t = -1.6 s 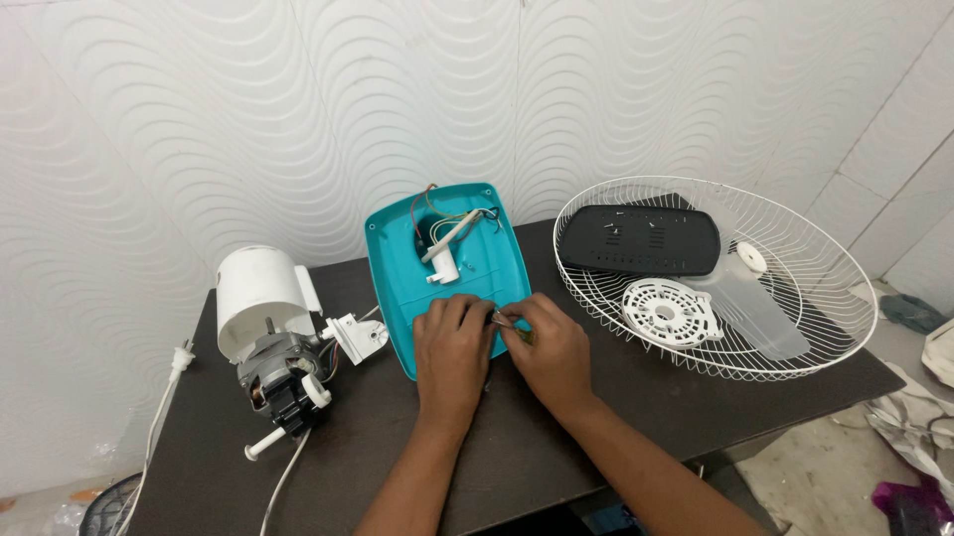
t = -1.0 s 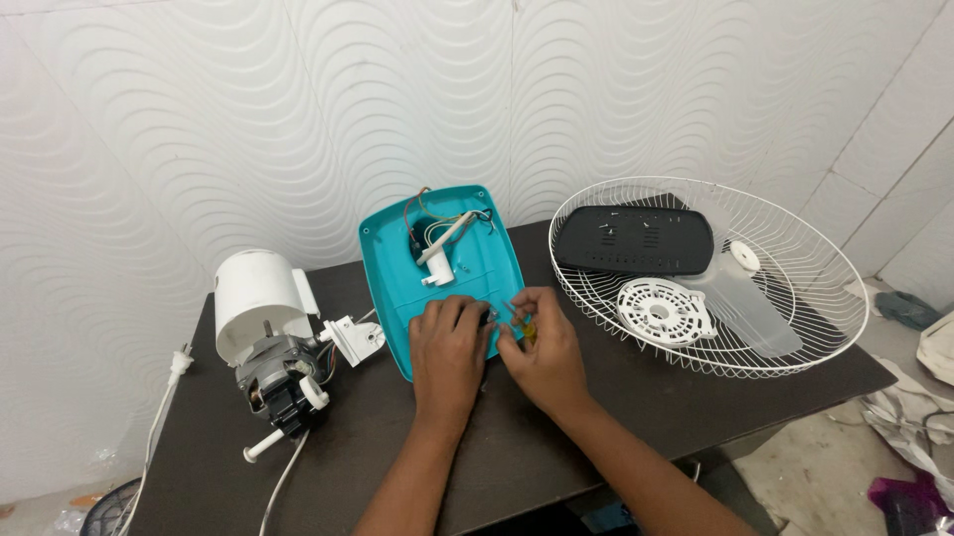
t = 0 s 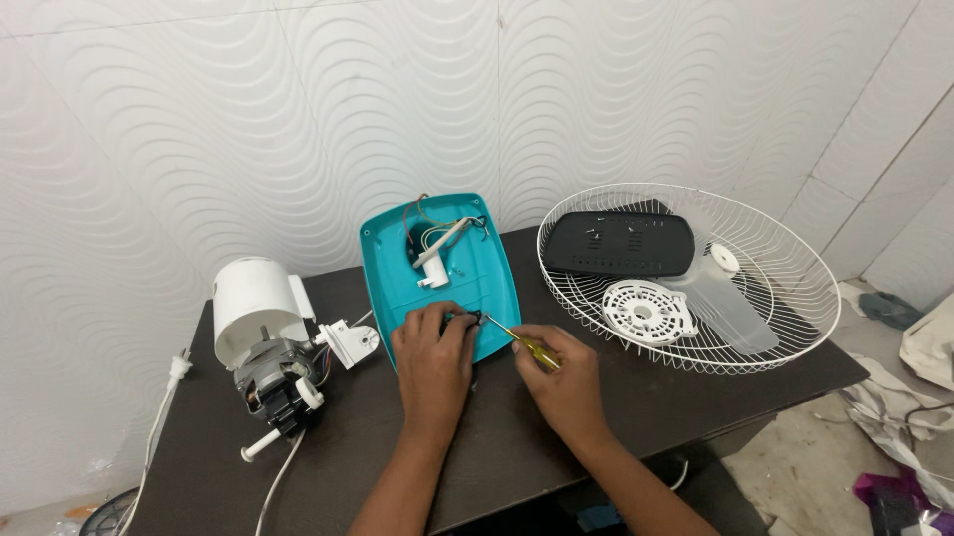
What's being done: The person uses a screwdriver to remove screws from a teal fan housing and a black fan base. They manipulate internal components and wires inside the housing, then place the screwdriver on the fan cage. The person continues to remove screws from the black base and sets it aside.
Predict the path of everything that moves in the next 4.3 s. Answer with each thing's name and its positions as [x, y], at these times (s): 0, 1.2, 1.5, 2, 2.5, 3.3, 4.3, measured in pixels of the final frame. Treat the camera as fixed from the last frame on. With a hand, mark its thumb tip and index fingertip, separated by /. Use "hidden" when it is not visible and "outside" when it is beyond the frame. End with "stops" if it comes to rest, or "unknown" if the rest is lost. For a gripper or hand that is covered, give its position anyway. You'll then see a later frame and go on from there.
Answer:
left hand: [475, 330]/[469, 318] [507, 333]/[526, 349] [503, 334]/[524, 348] [502, 332]/[523, 349] [503, 332]/[523, 351] [501, 331]/[522, 351] [500, 326]/[515, 344]
right hand: [517, 344]/[513, 327] [519, 356]/[527, 350] [518, 357]/[525, 349] [518, 358]/[524, 351] [517, 356]/[523, 349] [515, 354]/[520, 348] [522, 371]/[531, 350]

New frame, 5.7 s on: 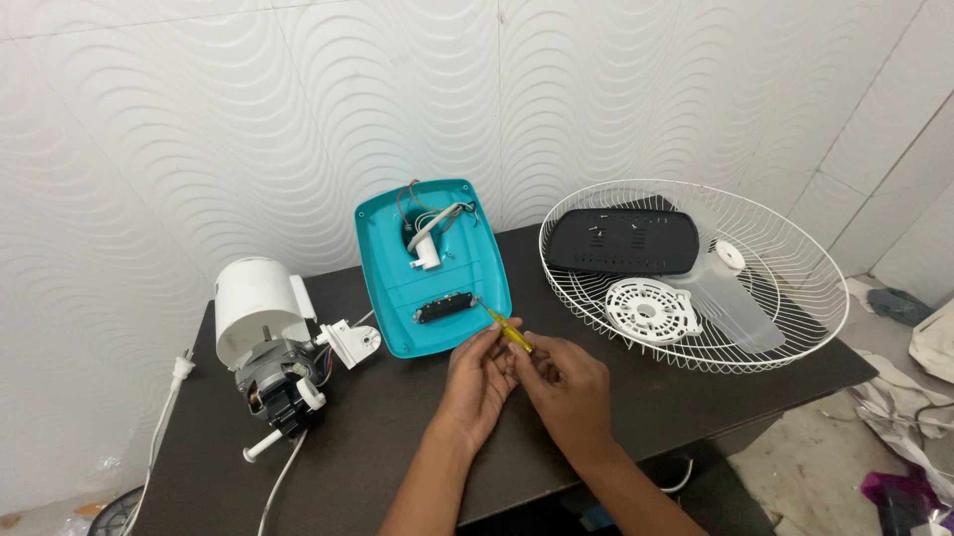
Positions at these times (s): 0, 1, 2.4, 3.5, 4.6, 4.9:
yellow-handled screwdriver: [507, 328] [504, 320] [500, 318] [504, 310] stops
left hand: [494, 323]/[519, 321] [492, 318]/[516, 317] [483, 314]/[512, 315] [484, 308]/[514, 306] stops
right hand: [515, 351]/[526, 334] [513, 341]/[525, 332] [511, 339]/[524, 327] [514, 329]/[526, 316] [515, 329]/[527, 297] [511, 323]/[529, 317]

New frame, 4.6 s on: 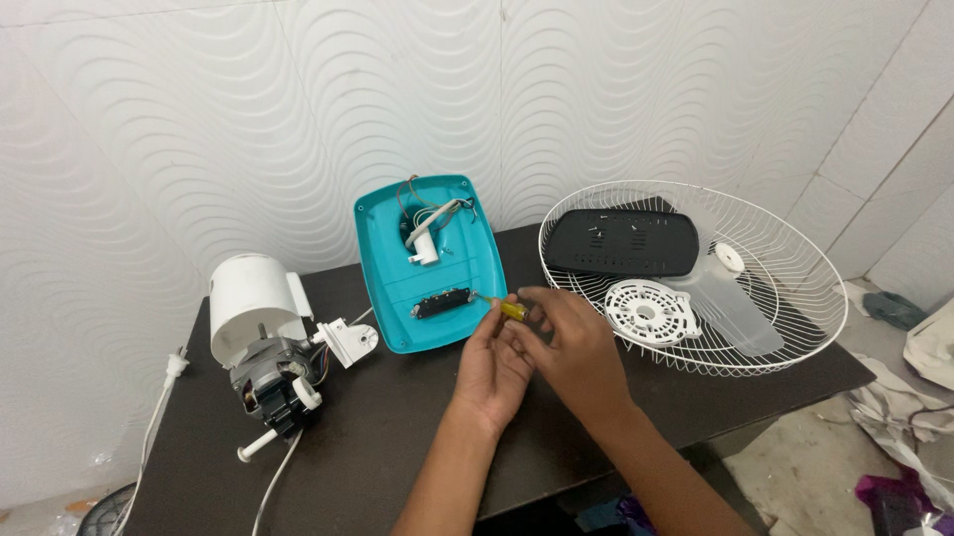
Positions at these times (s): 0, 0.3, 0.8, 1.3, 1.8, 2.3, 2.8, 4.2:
left hand: [494, 302]/[516, 299] [491, 303]/[517, 304] [492, 300]/[517, 301] [496, 307]/[519, 296] [491, 300]/[522, 304] [493, 306]/[516, 294] [488, 303]/[510, 301] [404, 311]/[379, 286]
right hand: [516, 327]/[528, 296] [511, 322]/[530, 316] [509, 325]/[516, 305] [510, 312]/[532, 314] [510, 323]/[520, 306] [511, 314]/[527, 314] [514, 320]/[519, 301] [506, 334]/[514, 317]

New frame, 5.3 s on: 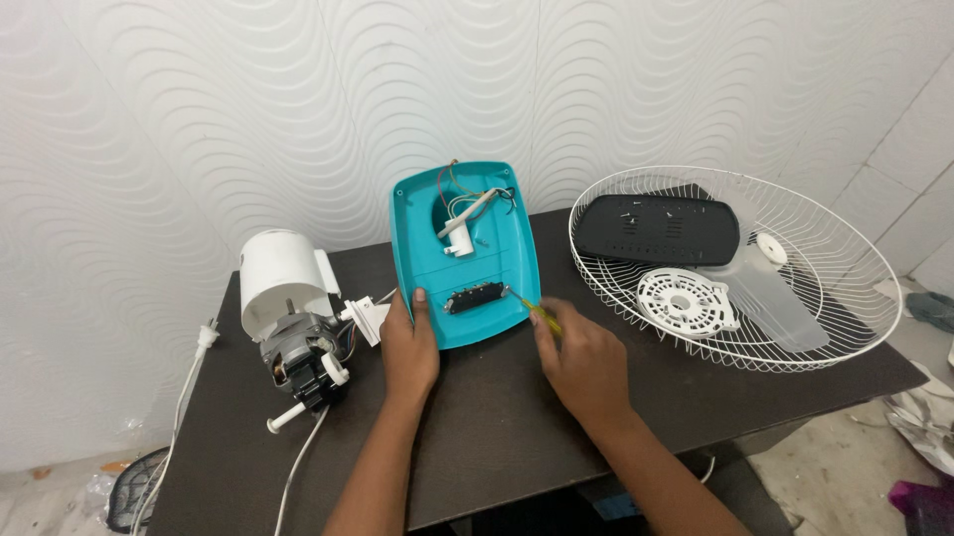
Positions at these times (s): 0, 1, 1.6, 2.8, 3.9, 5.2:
yellow-handled screwdriver: [538, 314] [538, 298] [540, 291] [531, 291] [531, 290] [499, 321]
left hand: [418, 286]/[426, 286] [418, 286]/[425, 288] [417, 286]/[422, 287] [417, 286]/[428, 295] [417, 285]/[430, 298] [447, 291]/[436, 282]
right hand: [537, 319]/[546, 313] [540, 310]/[550, 300] [534, 292]/[555, 300] [529, 299]/[545, 297] [522, 293]/[537, 305] [490, 328]/[500, 314]

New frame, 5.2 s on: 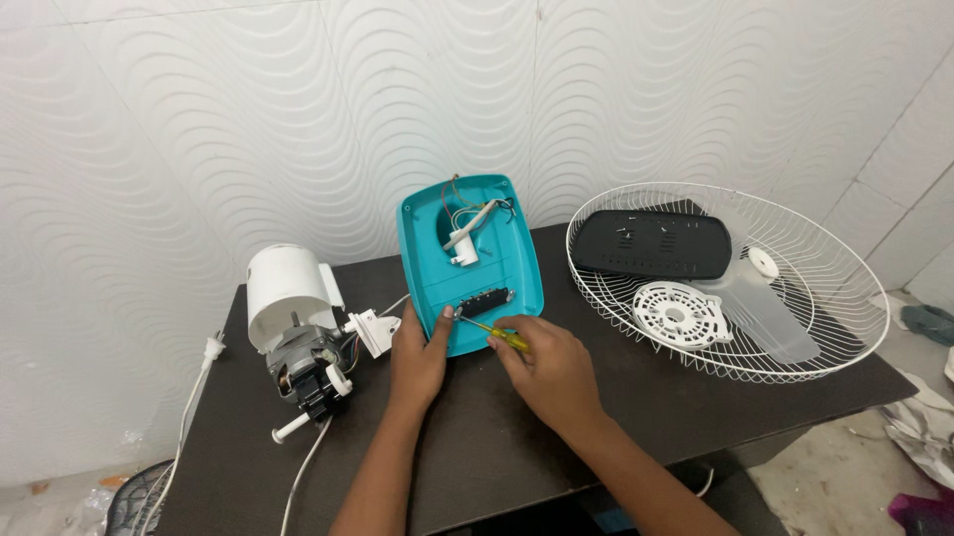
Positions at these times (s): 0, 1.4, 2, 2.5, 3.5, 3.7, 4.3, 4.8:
yellow-handled screwdriver: [499, 333] [478, 324] [471, 320] [506, 322] [536, 316] [533, 311] [529, 304] [529, 304]
left hand: [449, 305]/[437, 295] [442, 304]/[434, 294] [439, 307]/[428, 294] [429, 304]/[422, 294] [424, 301]/[428, 302] [424, 301]/[432, 308] [424, 304]/[433, 315] [426, 304]/[435, 318]
right hand: [491, 341]/[500, 327] [476, 336]/[491, 331] [468, 321]/[488, 341] [501, 327]/[504, 323] [539, 327]/[539, 309] [541, 320]/[541, 302] [531, 306]/[534, 305] [530, 301]/[544, 324]

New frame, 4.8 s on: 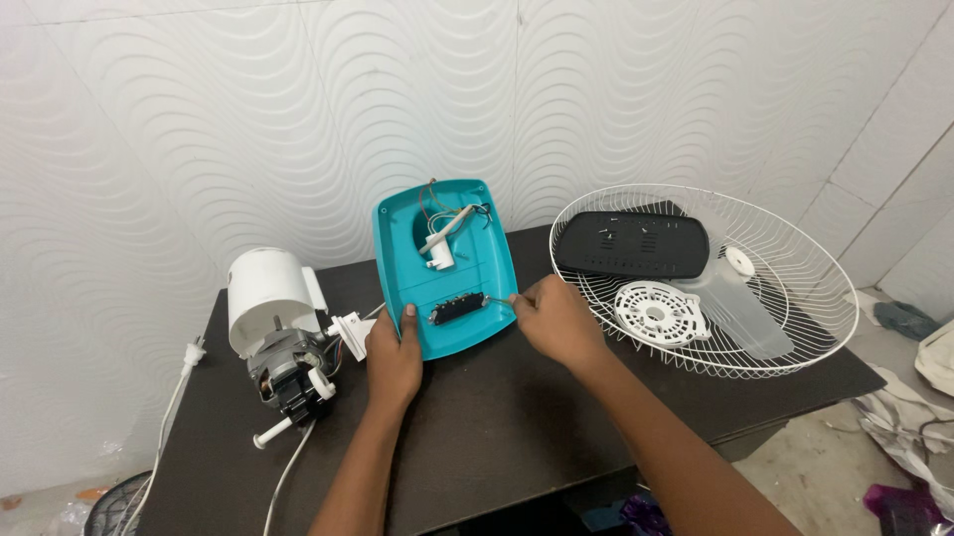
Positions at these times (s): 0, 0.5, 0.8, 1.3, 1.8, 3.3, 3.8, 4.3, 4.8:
yellow-handled screwdriver: [513, 302] [516, 309] [514, 314] [558, 296] [547, 302] [739, 258] [755, 262] [795, 292] [785, 297]
teal fan housing: [444, 270] [445, 268] [448, 267] [462, 263] [484, 273] stops
black fan base plate: [632, 244] [632, 244] [632, 244] [632, 244] [632, 244] [639, 238] [650, 240] [653, 258] [646, 301]
left hand: [410, 303]/[419, 318] [407, 304]/[417, 316] [410, 305]/[414, 307] [414, 305]/[418, 300] [428, 306]/[428, 303] [488, 316]/[490, 277] [588, 299]/[592, 269] [552, 291]/[554, 276] [573, 313]/[549, 291]
right hand: [513, 299]/[528, 322] [524, 303]/[519, 329] [523, 310]/[512, 335] [554, 305]/[550, 338] [544, 309]/[528, 329] [707, 259]/[709, 272] [719, 264]/[719, 272] [749, 287]/[742, 306] [747, 296]/[748, 305]

